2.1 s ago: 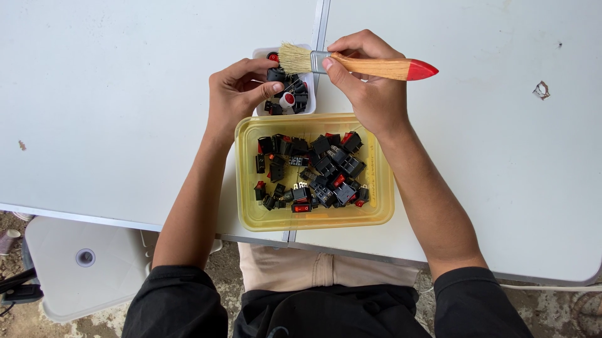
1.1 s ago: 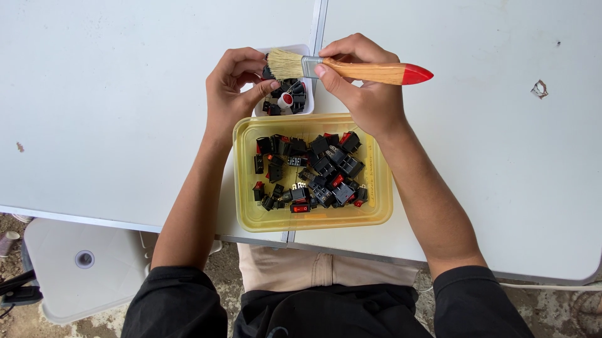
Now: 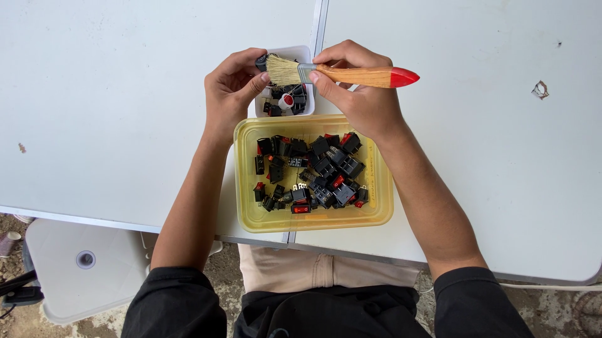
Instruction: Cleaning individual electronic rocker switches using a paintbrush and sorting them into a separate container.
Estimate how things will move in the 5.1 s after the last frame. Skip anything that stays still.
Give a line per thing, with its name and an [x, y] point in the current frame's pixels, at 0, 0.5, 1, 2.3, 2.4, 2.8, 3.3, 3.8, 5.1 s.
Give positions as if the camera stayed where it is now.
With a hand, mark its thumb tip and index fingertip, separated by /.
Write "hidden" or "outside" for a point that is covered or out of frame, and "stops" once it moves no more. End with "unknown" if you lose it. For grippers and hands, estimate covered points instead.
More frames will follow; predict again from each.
wooden paintbrush with red tip: [343, 75] [333, 85] [345, 74] [357, 64] [350, 73] [352, 73] [351, 77] [344, 79] [355, 67]
round black rocker switch: [262, 63] [270, 66] [263, 66] [268, 67] [265, 65] [266, 65] [269, 67] stops
right hand: [313, 72]/[315, 64] [308, 79]/[309, 69] [315, 72]/[316, 65] [326, 60]/[330, 55] [321, 68]/[323, 61] [320, 70]/[323, 63] [320, 73]/[322, 67] [314, 73]/[318, 66] [324, 61]/[328, 54]

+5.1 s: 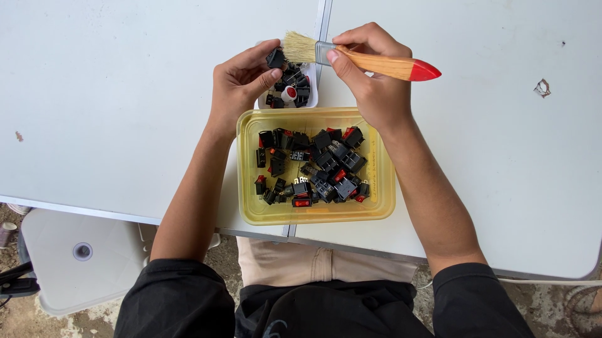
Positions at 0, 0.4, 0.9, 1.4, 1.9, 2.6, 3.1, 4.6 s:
wooden paintbrush with red tip: [361, 60] [365, 57] [365, 59] [362, 61] [357, 66] [351, 69] [349, 64] [340, 78]
right hand: [330, 53]/[334, 46] [334, 47]/[339, 42] [334, 50]/[338, 44] [330, 53]/[334, 45] [326, 58]/[329, 53] [322, 60]/[326, 54] [321, 58]/[326, 53] [314, 73]/[316, 66]

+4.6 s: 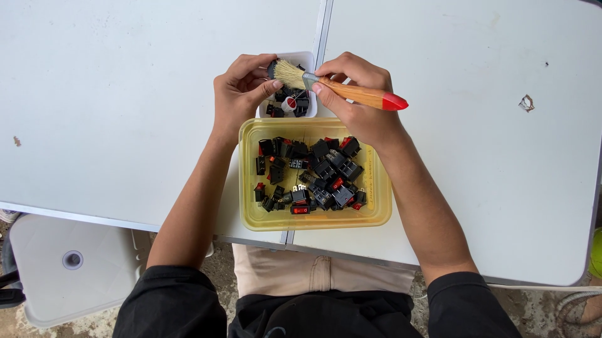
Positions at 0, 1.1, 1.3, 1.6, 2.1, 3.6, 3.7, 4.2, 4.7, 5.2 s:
wooden paintbrush with red tip: [340, 89] [347, 93] [345, 88] [347, 94] [347, 89] [346, 80] [351, 78] [353, 77] [351, 78] [364, 74]
right hand: [315, 85]/[317, 78] [317, 87]/[318, 83] [317, 83]/[318, 76] [317, 92]/[318, 88] [318, 83]/[317, 76] [320, 76]/[321, 72] [323, 72]/[324, 67] [323, 71]/[324, 66] [322, 72]/[323, 68] [334, 67]/[335, 62]

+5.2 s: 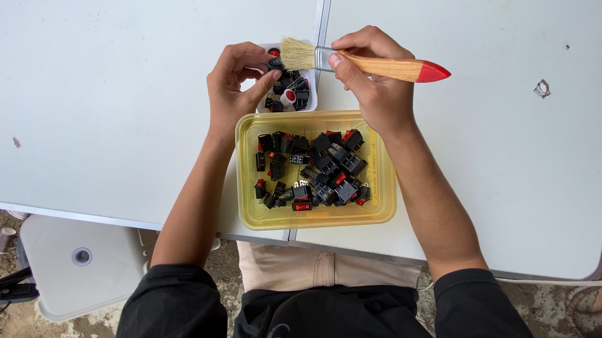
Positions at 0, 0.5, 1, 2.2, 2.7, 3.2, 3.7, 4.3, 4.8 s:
wooden paintbrush with red tip: [365, 64] [358, 67] [358, 65] [351, 71] [353, 67] [351, 70] [355, 66] [347, 72] [347, 71]
left hand: [279, 73]/[265, 57] [276, 72]/[262, 53] [280, 74]/[264, 55] [277, 74]/[252, 34] [279, 77]/[254, 40] [281, 78]/[271, 57] [275, 72]/[272, 46] stops
right hand: [332, 57]/[334, 51] [326, 60]/[326, 53] [325, 57]/[327, 51] [318, 66]/[319, 60] [320, 63]/[322, 57] [319, 63]/[321, 57] [322, 59]/[324, 54] [318, 65]/[319, 60] [319, 63]/[320, 61]

